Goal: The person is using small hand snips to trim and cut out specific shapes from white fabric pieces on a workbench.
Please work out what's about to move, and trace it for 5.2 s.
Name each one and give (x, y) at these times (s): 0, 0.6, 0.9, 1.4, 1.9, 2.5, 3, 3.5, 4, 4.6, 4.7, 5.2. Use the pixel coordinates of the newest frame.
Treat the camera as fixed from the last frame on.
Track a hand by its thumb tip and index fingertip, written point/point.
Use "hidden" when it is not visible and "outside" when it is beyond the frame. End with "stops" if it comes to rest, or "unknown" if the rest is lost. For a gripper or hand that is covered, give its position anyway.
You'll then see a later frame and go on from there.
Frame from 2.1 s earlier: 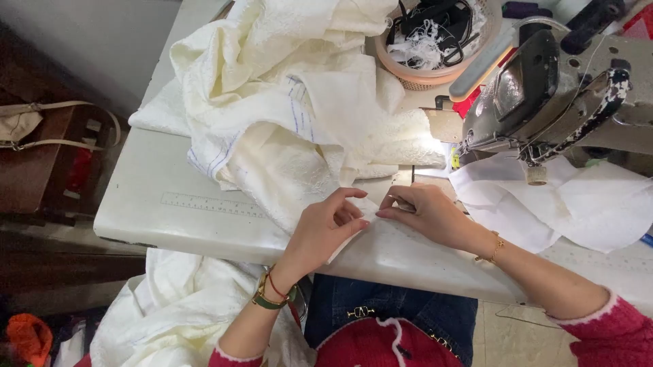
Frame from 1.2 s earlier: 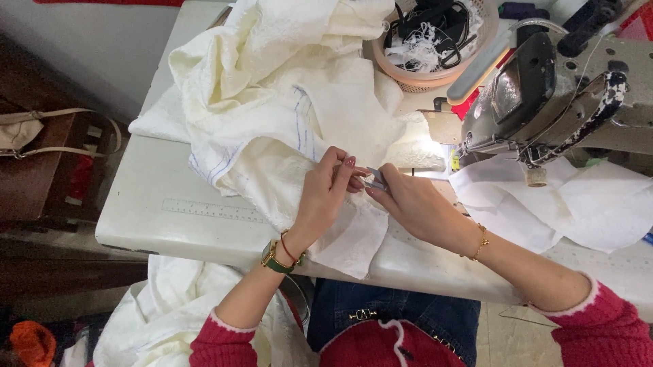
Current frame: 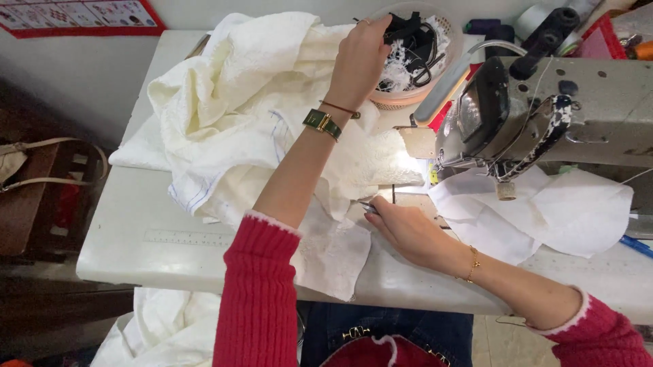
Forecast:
small metal thread snips: (370, 208) (373, 227) (398, 218) (402, 206) (400, 204) (408, 213) (401, 221) (395, 217) (376, 208) (388, 212) (389, 219) (396, 218)
white fabric piece with blue markings: (311, 194) (306, 193) (302, 189) (307, 210) (306, 207) (314, 218) (314, 218) (302, 215) (303, 216) (314, 221) stops
left hand: (380, 45)/(390, 33) (384, 153)/(386, 145) (384, 157)/(383, 156) (395, 193)/(398, 198) (399, 190)/(407, 191) (376, 65)/(380, 47) (361, 197)/(358, 176) (361, 189)/(365, 187) (366, 190)/(369, 195) (382, 147)/(383, 150) (383, 86)/(385, 93) (345, 108)/(344, 96)
right hand: (369, 216)/(384, 222) (375, 235)/(381, 237) (397, 230)/(400, 225) (410, 213)/(408, 222) (409, 207)/(402, 222) (410, 219)/(403, 233) (407, 225)/(402, 232) (392, 225)/(388, 224) (382, 210)/(386, 227) (395, 212)/(385, 220) (392, 223)/(396, 239) (389, 228)/(383, 214)

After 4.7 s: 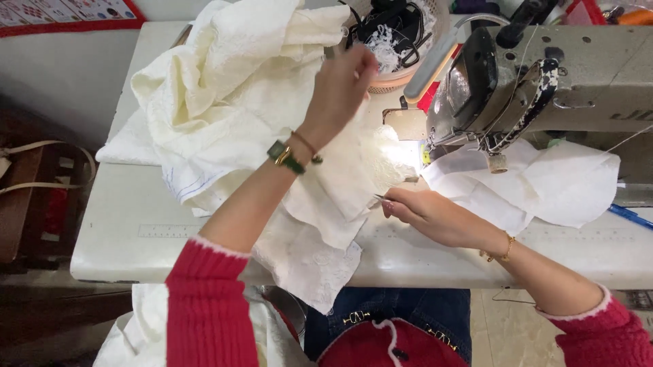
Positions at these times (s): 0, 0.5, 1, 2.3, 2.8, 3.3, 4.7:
small metal thread snips: (384, 200) (390, 198) (353, 185) (366, 180) (385, 182) (377, 200) (359, 217)
white fabric piece with blue markings: (311, 204) (311, 204) (291, 204) (236, 101) hidden hidden (312, 159)
left hand: (372, 66)/(373, 73) (334, 90)/(333, 78) (270, 180)/(250, 134) (132, 47)/(150, 47) unknown
right hand: (387, 203)/(391, 220) (384, 208)/(377, 195) (363, 194)/(360, 180) (344, 183)/(336, 162) (364, 185)/(354, 165) (355, 205)/(341, 192) (342, 229)/(343, 209)

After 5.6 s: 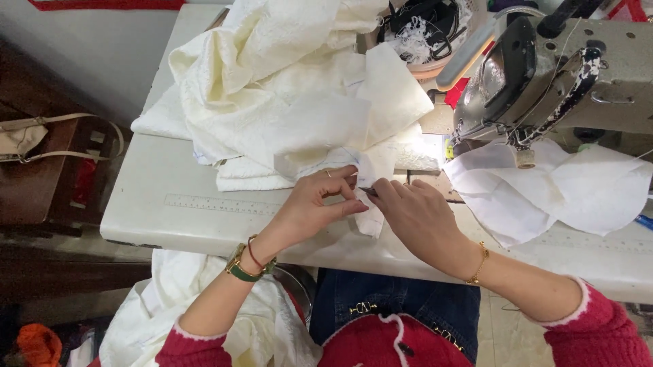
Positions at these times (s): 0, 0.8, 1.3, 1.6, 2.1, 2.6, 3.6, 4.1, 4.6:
small metal thread snips: (369, 192) (446, 189) (410, 149) (414, 168) (427, 219) (463, 217) (426, 218) (418, 224) (648, 215)
white fabric piece with blue markings: (347, 143) (375, 135) (368, 143) (363, 150) (363, 150) (339, 114) (357, 213) (371, 223) (542, 220)
left hand: (364, 202)/(358, 202) (448, 16)/(437, 35) (446, 31)/(430, 51) (446, 17)/(432, 37) (424, 28)/outside (260, 52)/(268, 41) (377, 260)/(373, 263) (389, 265)/(390, 264) (303, 155)/(304, 144)
right hand: (379, 197)/(384, 196) (428, 193)/(421, 187) (386, 127)/(382, 148) (396, 149)/(392, 176) (424, 227)/(409, 242) (454, 218)/(427, 217) (399, 234)/(408, 171) (408, 235)/(428, 235) (621, 210)/(636, 187)

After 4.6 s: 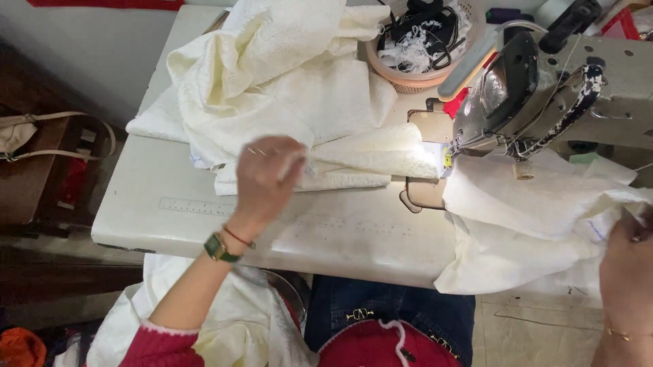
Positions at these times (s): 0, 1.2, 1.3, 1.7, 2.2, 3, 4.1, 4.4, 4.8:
small metal thread snips: (638, 226) (585, 249) (581, 256) (565, 257) (464, 228) (428, 195) (409, 188) (408, 207) (400, 220)
white fabric piece with blue markings: (250, 117) (270, 130) (272, 133) (259, 127) (274, 144) (304, 160) (306, 156) (300, 154) (327, 160)
left hand: (301, 161)/(302, 150) (261, 72)/(267, 67) (266, 71)/(268, 68) (184, 59)/(198, 44) (332, 179)/(343, 171) (384, 210)/(388, 189) (396, 156)/(398, 164) (382, 120)/(387, 128) (414, 42)/(406, 52)
right hand: (612, 222)/(626, 199) (565, 242)/(577, 205) (560, 246)/(569, 209) (541, 253)/(543, 217) (449, 239)/(440, 203) (412, 197)/(410, 191) (409, 194)/(408, 199) (406, 210)/(409, 214) (393, 227)/(403, 230)

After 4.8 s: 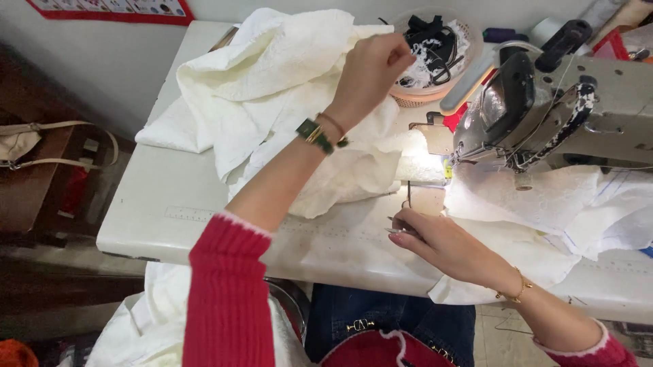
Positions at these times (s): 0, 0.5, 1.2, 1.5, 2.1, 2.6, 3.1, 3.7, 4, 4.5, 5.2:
small metal thread snips: (401, 227) (407, 231) (413, 234) (419, 236) (419, 237) (421, 237) (420, 226) (405, 206) (411, 207) (421, 228) (384, 253)
white fabric piece with blue markings: (332, 168) (332, 168) (309, 171) (328, 133) (314, 138) (315, 132) (329, 141) (334, 139) (332, 136) (351, 154) (340, 144)
left hand: (414, 58)/(407, 67) (379, 55)/(384, 43) (264, 154)/(237, 164) (244, 47)/(257, 36) (325, 166)/(315, 131) (354, 208)/(358, 209) (386, 205)/(392, 204) (391, 190)/(393, 199) (397, 181)/(399, 187) (397, 64)/(409, 31) (297, 99)/(296, 103)
right hand: (394, 234)/(404, 238) (400, 240)/(407, 240) (411, 238)/(404, 238) (416, 240)/(408, 244) (416, 244)/(403, 236) (413, 243)/(406, 234) (414, 234)/(413, 225) (402, 216)/(411, 211) (407, 213)/(414, 212) (413, 239)/(432, 239) (383, 261)/(370, 235)

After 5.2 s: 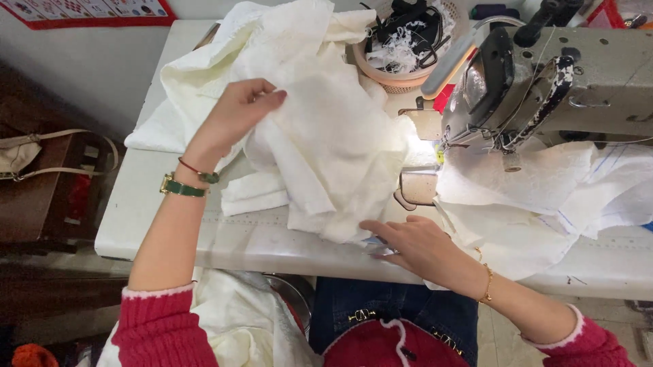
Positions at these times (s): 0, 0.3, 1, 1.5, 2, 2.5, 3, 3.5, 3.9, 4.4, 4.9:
small metal thread snips: (380, 246) (421, 213) (414, 219) (413, 223) (414, 224) (392, 211) (373, 186) (389, 223) (396, 239) (374, 255) (427, 246)
white fabric piece with blue markings: (326, 138) (287, 123) (293, 48) (273, 74) (270, 75) (281, 93) (283, 92) (278, 92) (278, 92) (281, 100) (378, 180)
left hand: (279, 95)/(279, 99) (222, 55)/(226, 56) outside (314, 136)/(330, 130) (332, 145)/(331, 146) (339, 165)/(344, 169) (356, 176)/(358, 184) (394, 49)/(396, 53) (392, 31)/outside (214, 104)/(154, 86) (359, 294)/(359, 280)
right hand: (379, 254)/(364, 228) (409, 216)/(411, 210) (399, 227)/(390, 196) (400, 233)/(390, 203) (404, 234)/(394, 207) (383, 218)/(389, 195) (372, 197)/(381, 195) (386, 233)/(398, 234) (392, 252)/(407, 250) (368, 269)/(381, 259) (396, 259)/(413, 196)

